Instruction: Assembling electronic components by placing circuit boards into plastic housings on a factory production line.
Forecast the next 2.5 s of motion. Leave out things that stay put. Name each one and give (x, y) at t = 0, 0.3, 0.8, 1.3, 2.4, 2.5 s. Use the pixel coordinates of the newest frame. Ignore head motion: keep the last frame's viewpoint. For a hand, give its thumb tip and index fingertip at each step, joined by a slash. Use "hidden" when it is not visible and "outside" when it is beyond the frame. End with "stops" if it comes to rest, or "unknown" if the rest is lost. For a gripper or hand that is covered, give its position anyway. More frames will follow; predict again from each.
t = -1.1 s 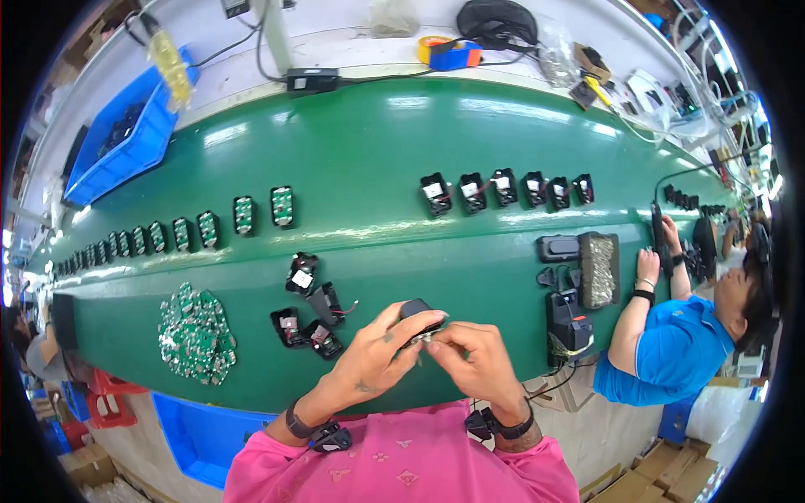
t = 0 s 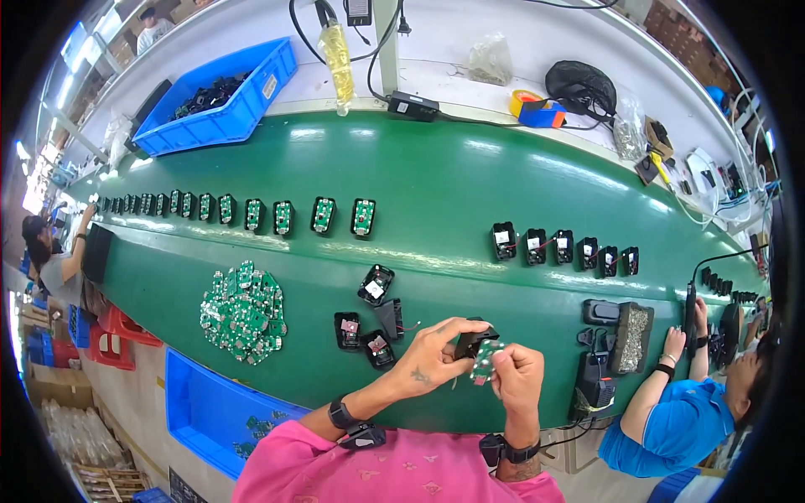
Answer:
black plastic housing: (475, 340) (475, 332) (469, 341) (467, 339) (448, 226) (454, 225)
green circuit board: (485, 361) (468, 354) (458, 364) (465, 346) (447, 225) (453, 222)
left hand: (465, 361)/(484, 326) (455, 345)/(475, 312) (455, 351)/(472, 315) (454, 343)/(465, 315) (293, 336)/(262, 313) (281, 336)/(244, 310)
right hand: (494, 350)/(492, 369) (475, 353)/(478, 361) (471, 359)/(473, 372) (472, 344)/(480, 360) (451, 223)/(461, 211) (452, 226)/(465, 211)

